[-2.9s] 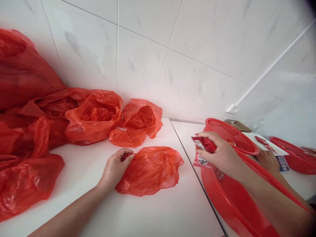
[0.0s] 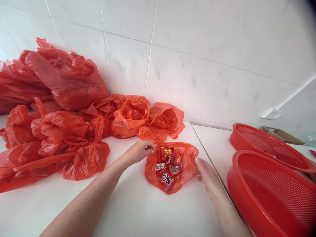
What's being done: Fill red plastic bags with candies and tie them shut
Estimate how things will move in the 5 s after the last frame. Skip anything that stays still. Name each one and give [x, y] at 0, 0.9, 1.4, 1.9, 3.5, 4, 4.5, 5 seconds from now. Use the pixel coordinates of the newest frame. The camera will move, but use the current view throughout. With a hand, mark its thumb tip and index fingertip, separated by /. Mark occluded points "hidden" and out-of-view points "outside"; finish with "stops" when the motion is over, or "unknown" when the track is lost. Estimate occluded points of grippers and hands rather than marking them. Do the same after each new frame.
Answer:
red plastic bag: [171, 167] [198, 148] [202, 150] [194, 148] [182, 157] [121, 146] [78, 147] [28, 147]
left hand: [155, 151]/[157, 150] [177, 106]/[174, 106] [182, 137]/[187, 129] [175, 132]/[174, 134] [172, 169]/[178, 149] [93, 157]/[108, 136] unknown

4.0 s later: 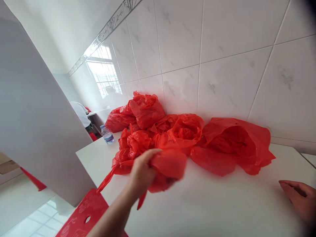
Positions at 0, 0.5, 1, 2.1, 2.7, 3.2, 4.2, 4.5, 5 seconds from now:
red plastic bag: [165, 169] [142, 161] [124, 155] stops
red plastic bag: [212, 162] [212, 162] [212, 162] [230, 175] [222, 161] [247, 183] [240, 198] [241, 197] [246, 198]

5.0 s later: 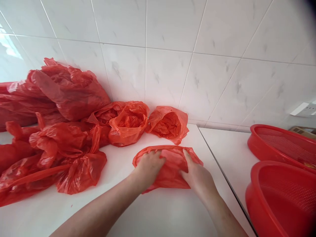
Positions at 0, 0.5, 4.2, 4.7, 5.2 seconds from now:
red plastic bag: [169, 167] [172, 170] [162, 165] [162, 165] [168, 168]
handful of red, white and yellow candy packets: hidden hidden outside outside [312, 216]
left hand: [160, 175]/[167, 172] [162, 177]/[174, 177] unknown
right hand: [184, 168]/[185, 150] [189, 160]/[186, 154] unknown

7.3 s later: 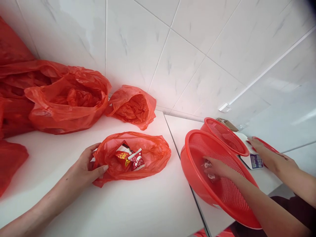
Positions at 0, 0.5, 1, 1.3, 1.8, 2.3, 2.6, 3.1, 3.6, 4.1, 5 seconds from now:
red plastic bag: [132, 157] [131, 156] [138, 156] [139, 155] [142, 155] [143, 154] [142, 155] [141, 154] [139, 156] [137, 160] [137, 160]
handful of dark red and white candy packets: [209, 169] [199, 160] [186, 147] [174, 136] [138, 157] [138, 157] [138, 157] [138, 157] [138, 157] [148, 146] [150, 149]
left hand: [113, 161]/[104, 145] [114, 159]/[104, 145] [110, 163]/[104, 144] [110, 164]/[105, 146] [105, 169]/[107, 148] [105, 169]/[106, 147] [105, 169]/[106, 147] [106, 167]/[105, 147] [107, 166]/[105, 146] [110, 164]/[105, 146] [109, 164]/[105, 146]

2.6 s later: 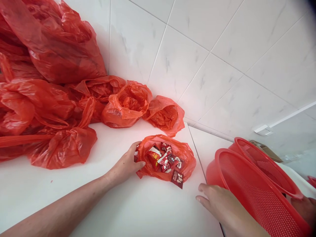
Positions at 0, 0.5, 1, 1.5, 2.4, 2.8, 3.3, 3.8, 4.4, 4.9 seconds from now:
red plastic bag: [165, 159] [165, 158] [164, 158] [164, 157] [164, 157] [165, 158] [166, 159] [164, 159] [168, 156] [193, 137]
handful of dark red and white candy packets: [173, 161] [173, 161] [173, 161] [180, 151] [178, 155] [172, 157] [172, 157] [172, 157] [175, 155] hidden
left hand: [146, 162]/[145, 145] [146, 160]/[144, 144] [146, 160]/[143, 143] [148, 159]/[143, 144] [147, 159]/[143, 143] [148, 158]/[142, 143] [147, 159]/[142, 143] [145, 157]/[140, 141] [143, 140]/[137, 128] [190, 105]/[189, 69]
right hand: [201, 194]/[202, 197] [185, 178]/[179, 174] [177, 159]/[174, 157] [187, 153]/[186, 151] [189, 151]/[188, 152] [190, 152]/[191, 145] [195, 150]/[188, 152] [190, 154]/[188, 156] [210, 148]/[208, 149] [264, 126]/[267, 123]

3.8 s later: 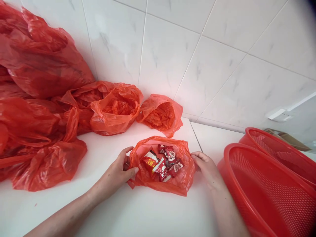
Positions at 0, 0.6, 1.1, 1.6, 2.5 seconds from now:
red plastic bag: [162, 165] [163, 162] [175, 145] [198, 164] [185, 179]
left hand: [139, 165]/[134, 148] [130, 148]/[126, 135] [155, 104]/[138, 49] [142, 115]/[145, 93] [183, 148]/[189, 151]
right hand: [192, 155]/[190, 158] [213, 147]/[211, 149] [281, 115]/[285, 110] unknown

